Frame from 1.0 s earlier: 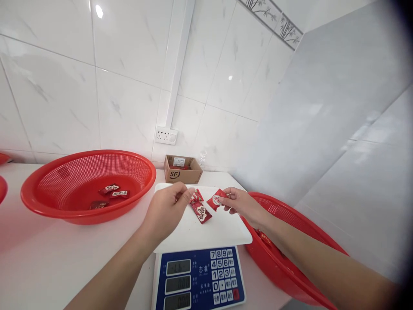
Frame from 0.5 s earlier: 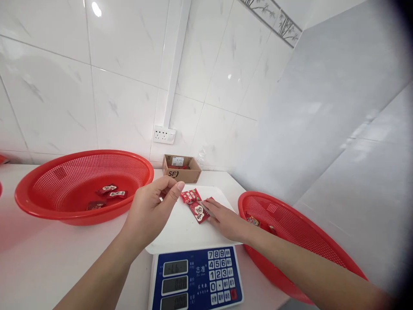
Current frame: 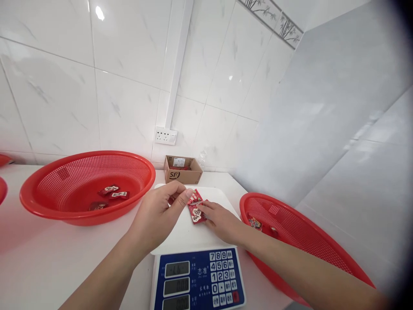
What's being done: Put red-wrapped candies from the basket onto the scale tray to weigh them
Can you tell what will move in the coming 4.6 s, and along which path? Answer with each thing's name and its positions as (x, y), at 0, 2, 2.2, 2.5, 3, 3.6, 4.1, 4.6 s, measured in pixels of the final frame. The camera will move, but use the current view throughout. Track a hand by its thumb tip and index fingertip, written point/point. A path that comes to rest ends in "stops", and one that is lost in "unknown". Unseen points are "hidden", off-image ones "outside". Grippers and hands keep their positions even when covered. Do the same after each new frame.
pinkish red candy with heart design: hidden hidden hidden hidden (267, 215) (199, 208) (176, 212) (172, 211)
left hand: (191, 188)/(185, 205) (195, 195)/(190, 209) (194, 196)/(190, 209) (195, 197)/(192, 209) (201, 206)/(199, 212) (197, 197)/(195, 187) (167, 173)/(159, 158) (170, 174)/(165, 160)

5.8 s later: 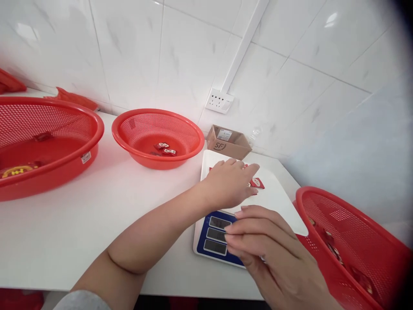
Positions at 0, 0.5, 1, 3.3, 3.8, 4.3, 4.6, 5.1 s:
pinkish red candy with heart design: hidden (222, 173) (222, 173) (222, 173) (222, 173) (222, 173) (224, 173) (229, 184)
right hand: (236, 242)/(226, 246) (309, 213)/(300, 215) (379, 222)/(354, 216) outside (308, 275)/(286, 271) (322, 257)/(303, 252) (306, 226)/(292, 220) (255, 193)/(244, 182)

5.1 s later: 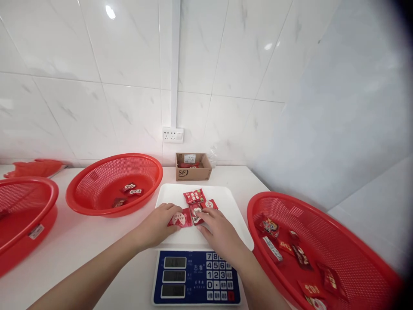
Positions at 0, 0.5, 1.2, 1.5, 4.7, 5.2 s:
pinkish red candy with heart design: (181, 219) (180, 219) (189, 229) (189, 229) (137, 200) (137, 200)
red plastic basket: (116, 184) (116, 184) (116, 184) (116, 184) (99, 185) (109, 189)
left hand: (175, 225)/(183, 215) (173, 225)/(184, 217) (193, 228)/(192, 225) (194, 229)/(189, 234) (40, 205)/(60, 196) (108, 222)/(114, 216)
right hand: (200, 224)/(193, 213) (200, 220)/(193, 217) (197, 221)/(199, 230) (198, 220)/(200, 231) unknown

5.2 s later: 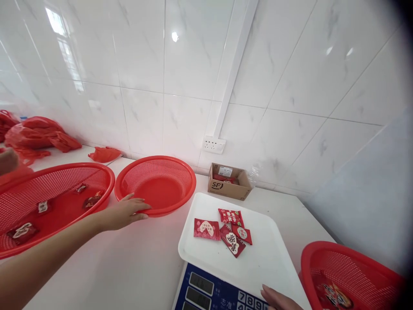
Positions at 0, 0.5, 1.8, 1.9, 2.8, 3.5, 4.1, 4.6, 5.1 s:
small red candy with round white logo: (242, 233) (242, 233) (242, 233) (242, 233) (252, 236) hidden hidden (174, 200) (174, 200)
dark red candy with white calligraphy label: (232, 241) (232, 241) (231, 228) hidden hidden hidden hidden (165, 197) (165, 197)
red candy with white dotted print: (230, 217) (230, 217) (230, 217) (237, 217) (257, 229) (259, 225) (176, 184) (172, 175) (172, 175)
red plastic basket: (156, 184) (169, 184) stops
left hand: (149, 213)/(153, 209) (195, 225)/(199, 214) (230, 232)/(234, 235) (233, 225)/(232, 227) (251, 225)/(258, 224) (257, 242)/(257, 242) (180, 178)/(178, 176) (177, 224)/(174, 222) (179, 227)/(177, 226)

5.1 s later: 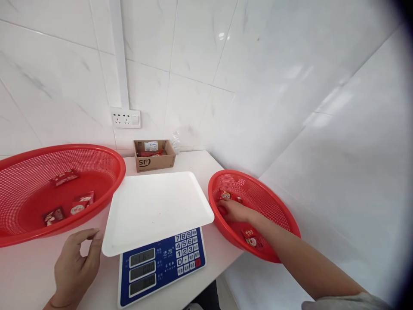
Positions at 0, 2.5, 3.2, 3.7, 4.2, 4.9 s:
large red candy packet with white strip: (223, 211) (164, 194) stops
small orange-red candy with gold lettering: hidden (235, 185) (171, 215) stops
maroon candy with white lettering: (248, 217) (248, 217) (248, 217) (232, 211) (219, 209) (171, 205)
left hand: (99, 233)/(97, 233) (96, 224)/(98, 218) (96, 224)/(100, 219) stops
right hand: (221, 213)/(218, 206) (235, 180)/(232, 176) (220, 189)/(217, 179) (228, 210)/(228, 200) unknown

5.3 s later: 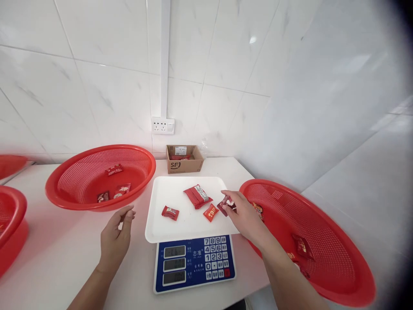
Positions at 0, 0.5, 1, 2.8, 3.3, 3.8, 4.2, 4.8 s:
maroon candy with white lettering: (225, 206) (217, 210) (206, 209) stops
small red candy with white marking: (170, 213) (179, 211) hidden (181, 206) stops
red candy with gold and white print: (292, 259) (292, 259) (292, 259) hidden hidden hidden (221, 190) (210, 196)
left hand: (132, 212)/(132, 208) (176, 211)/(181, 212) (214, 235)/(219, 208) (154, 241)/(162, 223) (151, 243)/(159, 227) (154, 244)/(161, 228) (149, 253)/(155, 235) (155, 254)/(160, 237)
right hand: (227, 204)/(220, 193) (218, 210)/(209, 200) (235, 216)/(229, 203) unknown

